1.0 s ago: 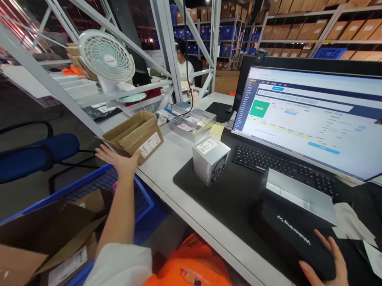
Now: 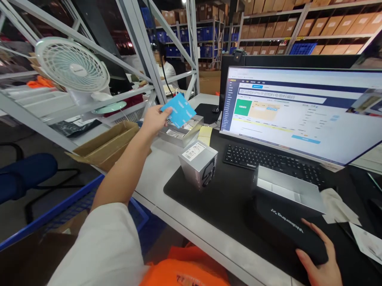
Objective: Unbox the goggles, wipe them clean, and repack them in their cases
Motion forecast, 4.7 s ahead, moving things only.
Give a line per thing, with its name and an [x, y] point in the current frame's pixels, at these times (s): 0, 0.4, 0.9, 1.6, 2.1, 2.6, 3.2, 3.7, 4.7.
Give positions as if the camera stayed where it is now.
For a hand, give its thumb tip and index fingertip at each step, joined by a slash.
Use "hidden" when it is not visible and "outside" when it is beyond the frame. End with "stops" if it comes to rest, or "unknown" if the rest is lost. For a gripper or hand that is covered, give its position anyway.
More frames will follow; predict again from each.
blue card: [178, 110] [277, 149] [286, 184] stops
black zippered goggles case: [288, 227] [282, 226] [283, 229] [284, 228] [301, 240] [299, 236] [301, 240] [299, 247] [285, 238]
left hand: [170, 108]/[170, 114] [255, 127]/[254, 128] [306, 188]/[330, 183] [249, 210]/[251, 208] [301, 254]/[304, 233] [301, 248]/[307, 228] [299, 249]/[307, 228] [301, 238]/[304, 236] [255, 199]/[260, 195]
right hand: [297, 245]/[309, 226] [295, 246]/[308, 224] [295, 247]/[311, 224] [315, 224]/[301, 224] [309, 225]/[308, 236] [309, 236]/[318, 249] [319, 237]/[335, 262] [304, 241]/[307, 251] [302, 261]/[307, 273]

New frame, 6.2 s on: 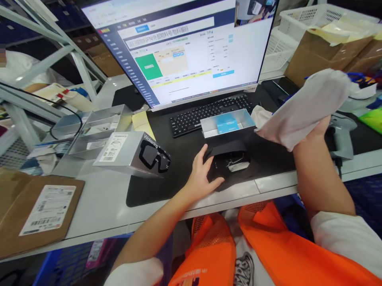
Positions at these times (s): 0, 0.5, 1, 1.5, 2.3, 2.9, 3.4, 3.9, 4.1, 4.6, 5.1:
black zippered goggles case: [230, 163] [232, 161] [237, 160] [238, 162] [238, 162] [238, 162] [238, 162] [236, 162] [232, 160] [235, 99] [233, 115]
grey cloth pouch with blue drawstring: [304, 107] [292, 109] [283, 111] [275, 114] [272, 116] [268, 119] [265, 121] [264, 122] [268, 119] [285, 107] [280, 110]
small whitish packet: [239, 166] [239, 166] [241, 161] [230, 160] [229, 165] [229, 154] [231, 160] [230, 160] [230, 160] hidden hidden
left hand: [222, 179]/[217, 156] [230, 189]/[226, 176] [247, 177]/[240, 172] [223, 161]/[227, 151] [224, 166]/[225, 157] [228, 158]/[233, 153] [226, 167]/[230, 156] [228, 176]/[219, 169] [226, 183]/[217, 176] [227, 124]/[215, 118] [231, 126]/[230, 97]
right hand: [318, 96]/[314, 96] [305, 97]/[304, 100] unknown

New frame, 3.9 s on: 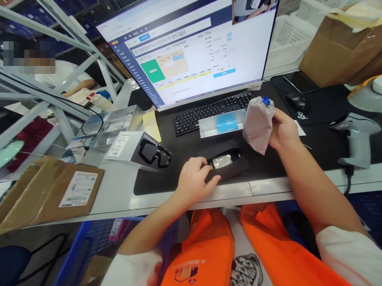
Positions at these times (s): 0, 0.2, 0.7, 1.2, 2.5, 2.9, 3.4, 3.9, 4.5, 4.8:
black zippered goggles case: [227, 163] [224, 161] [226, 101] [230, 115] [221, 118] stops
grey cloth pouch with blue drawstring: [259, 124] [264, 120] [286, 108] [280, 111] [223, 145] [224, 143] [226, 142] [225, 144] [222, 141] [221, 142]
left hand: [218, 176]/[211, 169] [217, 182]/[209, 175] [217, 126]/[206, 120] [225, 128]/[226, 98] [222, 140]/[226, 136] [217, 140]/[224, 142] [223, 146]/[224, 140] [228, 143]/[230, 137] [222, 132]/[227, 130] [218, 129]/[222, 131]
right hand: [267, 108]/[268, 109] [274, 106]/[275, 107] [302, 99]/[303, 95] [297, 98]/[297, 97] [234, 142]/[235, 129] [245, 130]/[239, 135] [239, 138]/[236, 134] [244, 137]/[245, 141] [245, 135]/[247, 127] [229, 147]/[226, 135]

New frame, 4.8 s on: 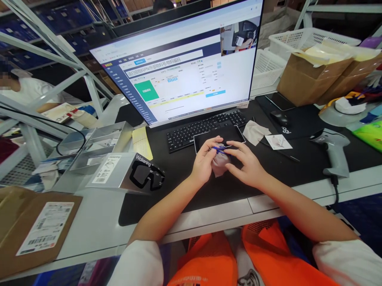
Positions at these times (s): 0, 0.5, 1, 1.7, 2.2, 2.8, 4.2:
grey cloth pouch with blue drawstring: [220, 160] [222, 162] [223, 162] [232, 165] [236, 164] [230, 163] [232, 164]
left hand: [216, 148]/[219, 149] [216, 146]/[215, 152] [213, 144]/[216, 152] [230, 164]/[233, 155] [238, 168]/[238, 162] [221, 147]/[220, 153] [229, 165]/[232, 164]
right hand: [227, 164]/[223, 153] [225, 163]/[229, 162] [229, 162]/[232, 148] [237, 161]/[238, 162] [241, 157]/[247, 158] [265, 136]/[270, 133] [238, 161]/[237, 164]

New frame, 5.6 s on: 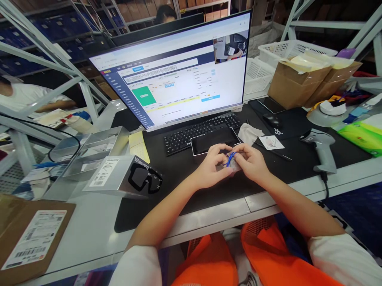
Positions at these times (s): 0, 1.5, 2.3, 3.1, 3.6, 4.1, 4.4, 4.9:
grey cloth pouch with blue drawstring: [233, 163] [227, 165] [228, 163] [230, 165] [232, 169] [225, 187] [223, 165] [222, 164]
left hand: [231, 168]/[224, 169] [200, 143]/[197, 140] [225, 168]/[227, 161] [227, 171]/[227, 167] [229, 175]/[223, 175] [223, 172]/[210, 177] [214, 160]/[208, 165] [215, 161]/[220, 152]
right hand: [234, 155]/[232, 154] [229, 166]/[229, 160] [226, 166]/[229, 163] [227, 168]/[233, 169] [233, 174]/[232, 175] [236, 169]/[238, 173] [237, 159]/[235, 162] [234, 161]/[230, 163]

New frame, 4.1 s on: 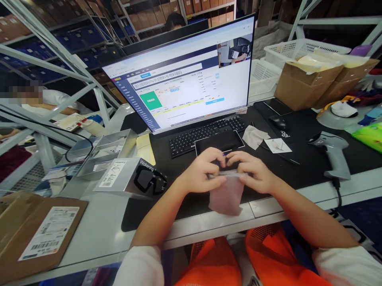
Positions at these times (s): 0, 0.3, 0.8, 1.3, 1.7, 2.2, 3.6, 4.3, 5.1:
grey cloth pouch with blue drawstring: [227, 191] [225, 168] [225, 168] [225, 165] [229, 171] [243, 157] [233, 143] hidden hidden
white translucent protective sleeve: hidden hidden hidden hidden hidden hidden [262, 136] [244, 139] [226, 144]
left hand: [224, 177]/[212, 180] [216, 163]/[210, 168] [217, 165]/[223, 156] [206, 160]/[211, 164] [222, 171]/[233, 164] [231, 174]/[230, 145] [239, 143]/[231, 137] [234, 159]/[228, 146] [209, 156]/[216, 139]
right hand: [239, 174]/[240, 178] [240, 164]/[237, 166] [237, 165]/[233, 167] [242, 162]/[233, 165] [227, 178]/[223, 171] [257, 140]/[245, 144] [286, 123]/[281, 123] [272, 136]/[272, 134] [245, 148]/[244, 145]

